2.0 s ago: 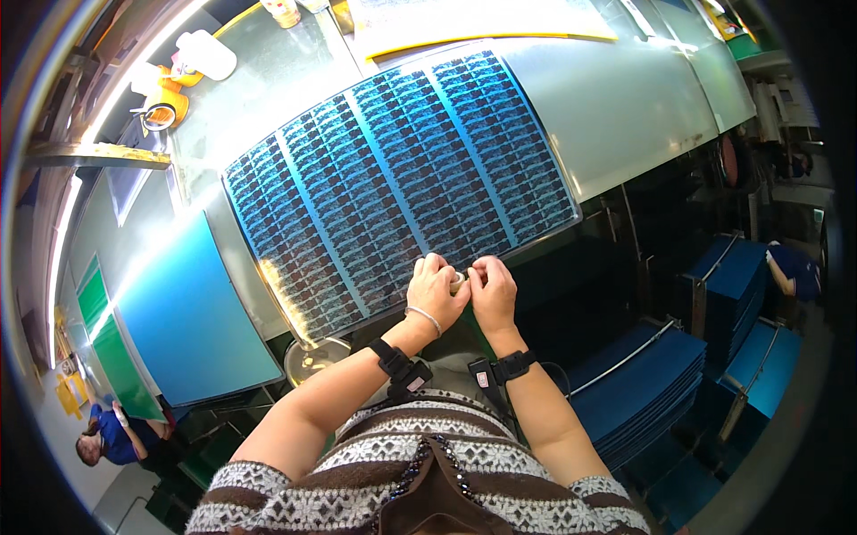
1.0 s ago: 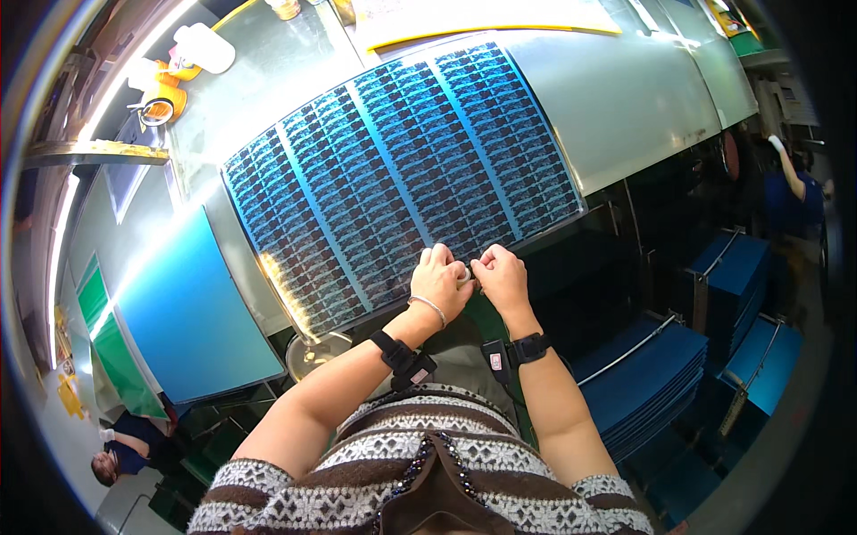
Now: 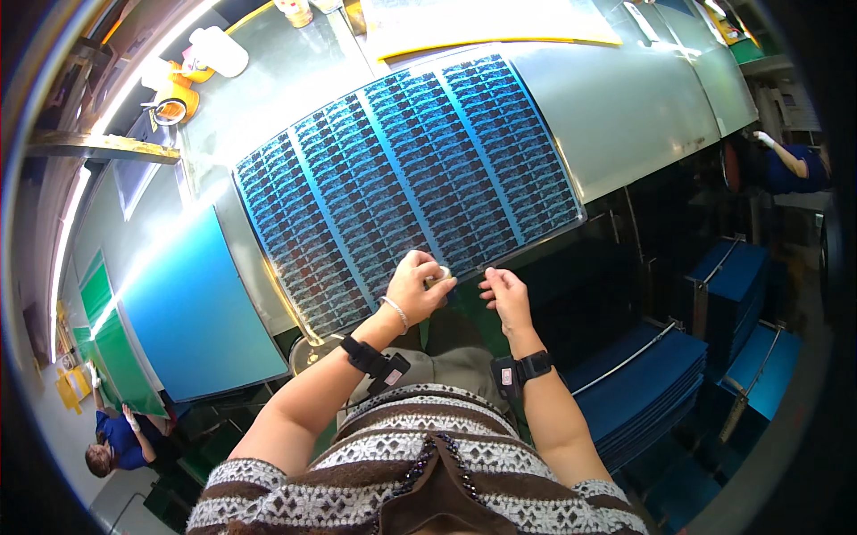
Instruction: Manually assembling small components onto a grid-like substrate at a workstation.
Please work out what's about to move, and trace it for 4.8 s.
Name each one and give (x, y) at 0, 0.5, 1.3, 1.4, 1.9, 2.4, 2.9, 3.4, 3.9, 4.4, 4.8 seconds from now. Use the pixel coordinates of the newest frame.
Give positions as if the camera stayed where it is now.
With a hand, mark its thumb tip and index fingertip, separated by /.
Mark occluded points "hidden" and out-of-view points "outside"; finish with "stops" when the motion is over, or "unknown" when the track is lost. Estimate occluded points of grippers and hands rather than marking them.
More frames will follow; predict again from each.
small pale tape roll: (441, 276) (413, 271) (358, 212) (352, 208) (317, 160) (260, 185) (262, 172) stops
left hand: (451, 283)/(437, 278) (425, 275)/(412, 273) (368, 214)/(361, 220) (361, 207)/(354, 214) (325, 164)/(319, 161) (267, 188)/(262, 187) (269, 174)/(263, 175) stops
right hand: (490, 268)/(485, 279) (478, 268)/(475, 273) (486, 268)/(479, 282) (487, 269)/(478, 286) (421, 232)/(409, 197) (434, 104)/(436, 74) (421, 111)/(413, 86) (454, 98)/(456, 73) (511, 85)/(525, 66) (510, 89)/(518, 68) (512, 87)/(517, 65)

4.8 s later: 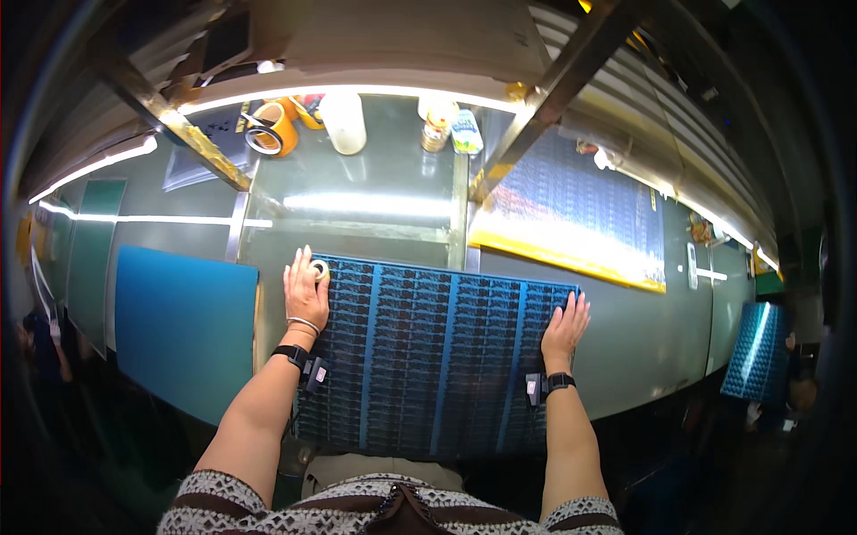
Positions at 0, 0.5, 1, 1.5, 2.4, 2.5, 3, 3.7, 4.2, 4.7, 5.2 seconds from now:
right hand: (559, 310)/(574, 293) (532, 293)/(541, 271) (445, 306)/(444, 280) (446, 307)/(448, 278) (445, 307)/(449, 277) (445, 307)/(448, 277) (446, 275)/(451, 272) (509, 238)/(510, 241) (525, 182)/(524, 186) (495, 147)/(495, 150) (486, 148)/(490, 150)

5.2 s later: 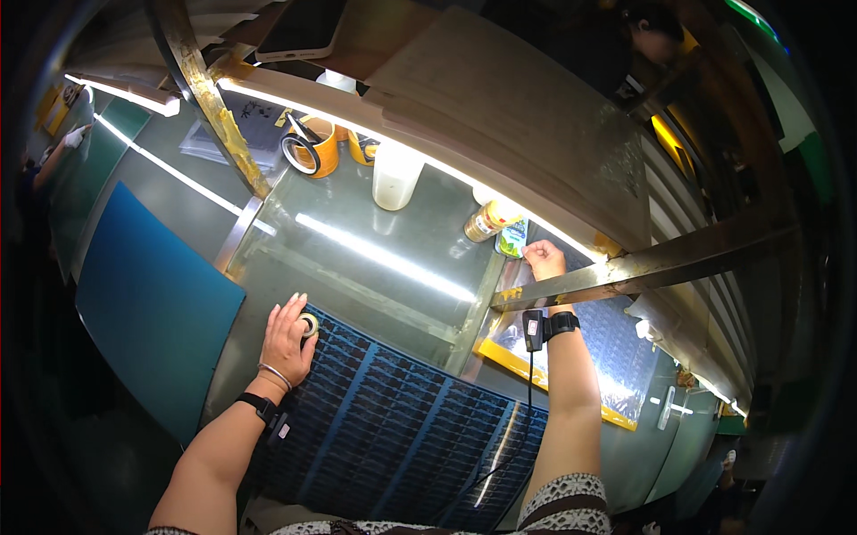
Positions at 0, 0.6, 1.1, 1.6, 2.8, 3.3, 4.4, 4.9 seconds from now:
left hand: (313, 337)/(308, 326) (310, 337)/(305, 327) (309, 336)/(304, 327) (308, 336)/(306, 324) (307, 328)/(302, 315) (332, 492)/(334, 491) (322, 492)/(324, 497) (331, 478)/(329, 480)
right hand: (523, 247)/(526, 250) (518, 258)/(521, 258) (520, 262)/(522, 254) (524, 261)/(523, 256) (420, 460)/(413, 459) (344, 486)/(339, 487) (332, 495)/(336, 495) (337, 490)/(343, 494)

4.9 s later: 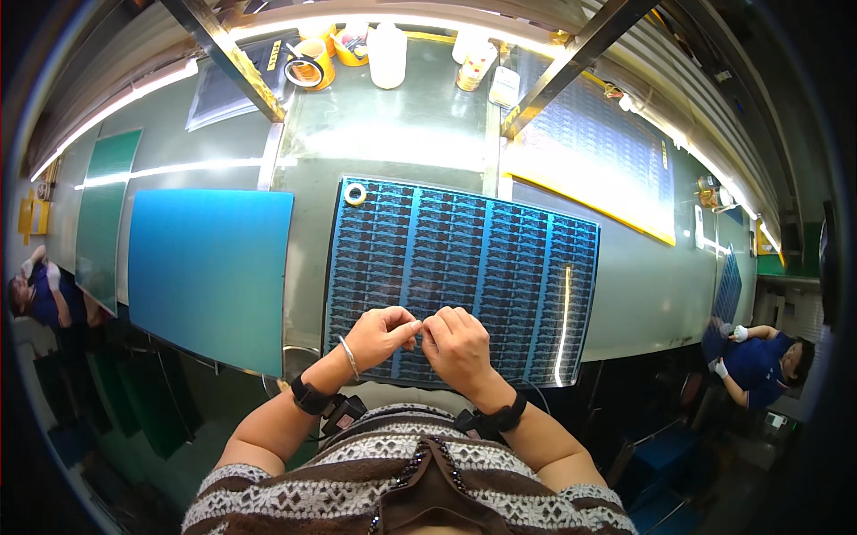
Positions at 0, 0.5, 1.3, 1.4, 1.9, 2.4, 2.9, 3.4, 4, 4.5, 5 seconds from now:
left hand: (417, 324)/(416, 332) (421, 329)/(419, 332) (439, 328)/(439, 327) (442, 326)/(442, 325) (436, 325)/(434, 326) (439, 319)/(437, 318) (401, 264)/(393, 232) (364, 250)/(353, 218) unknown
right hand: (427, 331)/(433, 331) (431, 334)/(434, 330) (444, 323)/(440, 317) (448, 322)/(446, 319) (447, 319)/(449, 319) (446, 314)/(447, 315) (481, 247)/(482, 251) (474, 195)/(477, 194) unknown

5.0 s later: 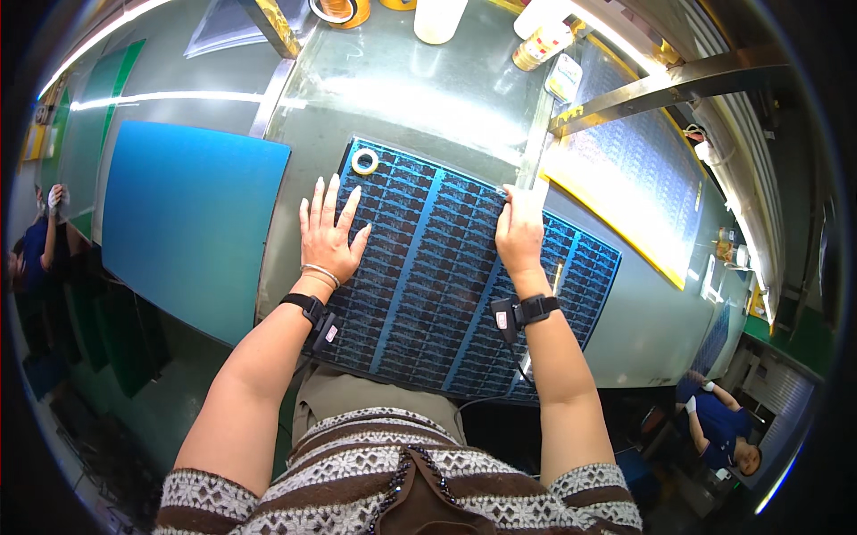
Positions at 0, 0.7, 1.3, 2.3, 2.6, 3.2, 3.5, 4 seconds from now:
right hand: (511, 205)/(511, 188) (513, 224)/(518, 194) (511, 222)/(505, 200) (503, 191)/(508, 188) stops

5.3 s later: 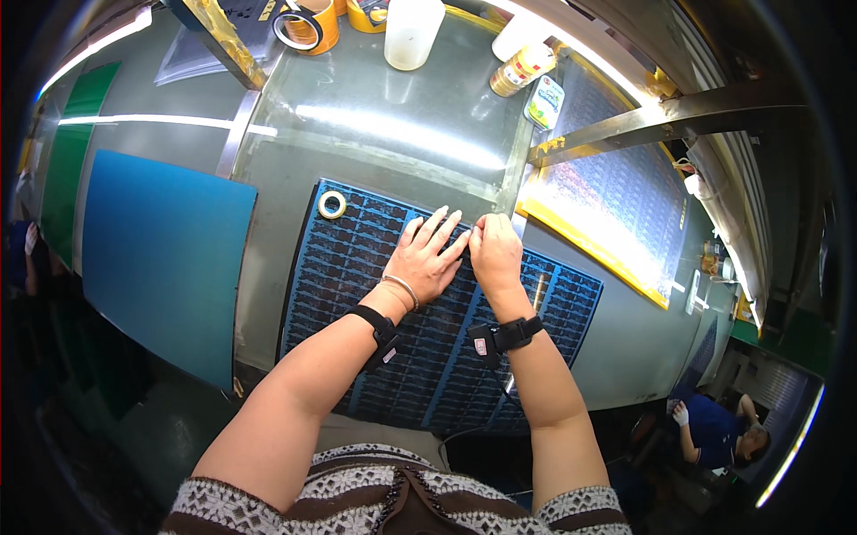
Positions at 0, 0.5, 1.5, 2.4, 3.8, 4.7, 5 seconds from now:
small pale tape roll: (332, 203) (332, 203) (332, 203) (332, 203) (432, 272) (458, 243) (460, 243)
right hand: (475, 230)/(481, 228) (477, 231)/(481, 229) (475, 239)/(480, 235) (488, 458)/(487, 456) (450, 267)/(454, 268) (473, 230)/(482, 232) (476, 227)/(488, 229)

